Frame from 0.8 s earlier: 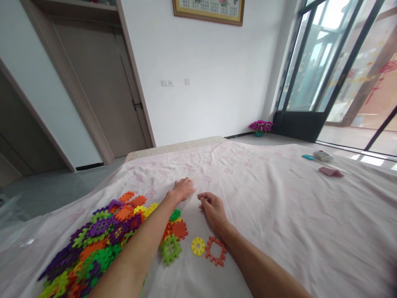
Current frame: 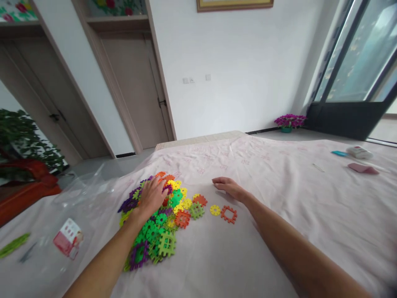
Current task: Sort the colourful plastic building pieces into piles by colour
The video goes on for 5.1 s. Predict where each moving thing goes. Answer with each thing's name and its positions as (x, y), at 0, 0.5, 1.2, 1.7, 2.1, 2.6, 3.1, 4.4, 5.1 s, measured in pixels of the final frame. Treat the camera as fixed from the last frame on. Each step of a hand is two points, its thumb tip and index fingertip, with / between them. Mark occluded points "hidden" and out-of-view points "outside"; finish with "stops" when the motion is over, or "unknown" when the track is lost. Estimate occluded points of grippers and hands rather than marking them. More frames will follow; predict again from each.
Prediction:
heap of colourful plastic building pieces: (156, 217) (149, 219) (146, 214) (145, 214) (139, 208) (143, 201) (148, 201) (147, 205) (147, 208)
orange square frame piece: (229, 214) (229, 214) (229, 214) (229, 214) (229, 214) (194, 199) hidden hidden hidden
left hand: (166, 189)/(166, 183) (138, 200)/(134, 196) (152, 190)/(149, 185) (138, 185)/(142, 182) (165, 275)/(179, 233) (163, 211)/(167, 193) (153, 195)/(144, 187) (143, 181)/(148, 179) (156, 206)/(149, 195)
right hand: (215, 186)/(212, 182) (188, 218)/(187, 192) (161, 206)/(163, 187) (155, 195)/(151, 179) (221, 222)/(204, 205) (192, 202)/(189, 192) (174, 203)/(173, 181) (154, 193)/(152, 178) (176, 220)/(172, 195)

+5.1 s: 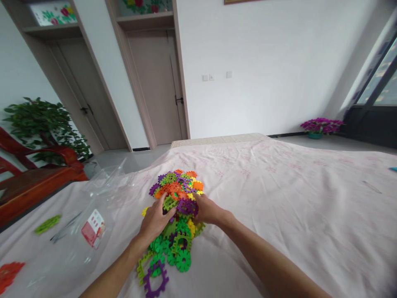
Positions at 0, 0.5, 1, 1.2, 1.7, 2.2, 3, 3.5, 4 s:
heap of colourful plastic building pieces: (176, 215) (180, 212) (178, 212) (177, 217) (179, 210) (180, 201) stops
left hand: (174, 207)/(167, 194) (181, 192)/(181, 188) (177, 183)/(176, 180) (178, 213)/(173, 191) (173, 258)/(172, 222) (166, 202)/(169, 186) (191, 196)/(192, 189) (177, 192)/(177, 188) (174, 189)/(173, 193)
right hand: (195, 225)/(191, 197) (181, 210)/(182, 191) (184, 190)/(183, 176) (185, 201)/(184, 181) (186, 256)/(175, 227) (203, 195)/(200, 191) (229, 199)/(223, 196) stops

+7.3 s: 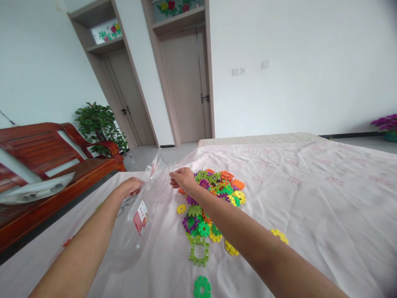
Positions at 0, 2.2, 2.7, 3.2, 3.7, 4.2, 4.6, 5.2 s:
heap of colourful plastic building pieces: (212, 205) (213, 203) (213, 202) (220, 206) (216, 212) (218, 213) (219, 204) (215, 196)
right hand: (169, 174)/(171, 177) (231, 176)/(234, 173) (220, 184)/(224, 189) (220, 185)/(219, 189) (234, 213)/(223, 182) (252, 257)/(237, 210) (231, 225)/(225, 197) (224, 193)/(220, 172)

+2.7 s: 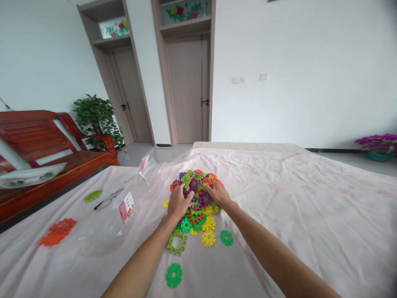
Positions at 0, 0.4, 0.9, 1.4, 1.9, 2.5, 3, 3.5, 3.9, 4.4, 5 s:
heap of colourful plastic building pieces: (197, 200) (202, 203) (197, 208) (199, 210) (201, 201) (198, 194) (197, 197) (197, 199) (195, 194) (198, 193) (199, 192)
left hand: (192, 192)/(186, 185) (202, 187)/(196, 180) (187, 198)/(184, 187) (199, 251)/(190, 210) (203, 213)/(203, 201) (185, 190)/(187, 178) (188, 274)/(195, 240) (203, 249)/(201, 219) (192, 215)/(192, 199) (195, 214)/(184, 186) (196, 195)/(190, 183)
right hand: (205, 184)/(209, 189) (204, 184)/(203, 188) (211, 209)/(206, 182) (224, 250)/(217, 208) (209, 220)/(208, 195) (205, 191)/(205, 172) (247, 251)/(233, 228) (213, 245)/(211, 223) (195, 219)/(196, 208) (212, 206)/(212, 180) (200, 200)/(202, 185)

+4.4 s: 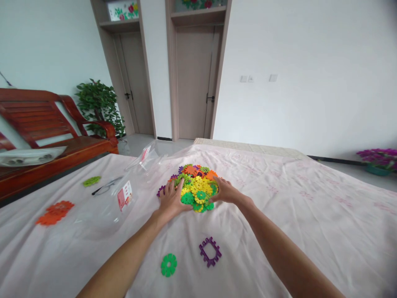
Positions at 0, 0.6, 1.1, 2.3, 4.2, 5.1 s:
heap of colourful plastic building pieces: (196, 188) (198, 187) (190, 191) (195, 194) (191, 196) (191, 196)
left hand: (192, 208)/(183, 179) (194, 190)/(190, 177) (189, 184)/(179, 173) (186, 189)/(188, 174) (176, 219)/(177, 190) (189, 214)/(186, 195)
right hand: (209, 202)/(212, 177) (198, 195)/(201, 181) (195, 168)/(196, 169) (194, 180)/(192, 170) (204, 214)/(201, 179) (193, 214)/(195, 198)

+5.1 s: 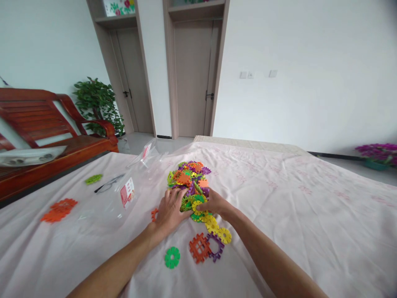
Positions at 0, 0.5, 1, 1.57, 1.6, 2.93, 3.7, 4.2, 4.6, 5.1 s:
heap of colourful plastic building pieces: (192, 192) (191, 190) (188, 189) (187, 196) (187, 196) (190, 188) (189, 189) (199, 190) (211, 198) (210, 200)
left hand: (191, 209)/(188, 191) (182, 191)/(182, 189) (179, 194)/(177, 185) (187, 251)/(197, 226) (188, 249)/(197, 225) (194, 224)/(195, 201) (186, 186)/(181, 168) (206, 194)/(200, 179) (208, 173)/(213, 177) (207, 168)/(206, 166)
right hand: (195, 209)/(196, 194) (198, 189)/(200, 185) (197, 178)/(197, 167) (208, 236)/(202, 222) (208, 235)/(202, 223) (203, 222)/(204, 203) (206, 179)/(206, 169) (217, 187)/(214, 183) (240, 183)/(234, 180) (239, 182)/(235, 179)

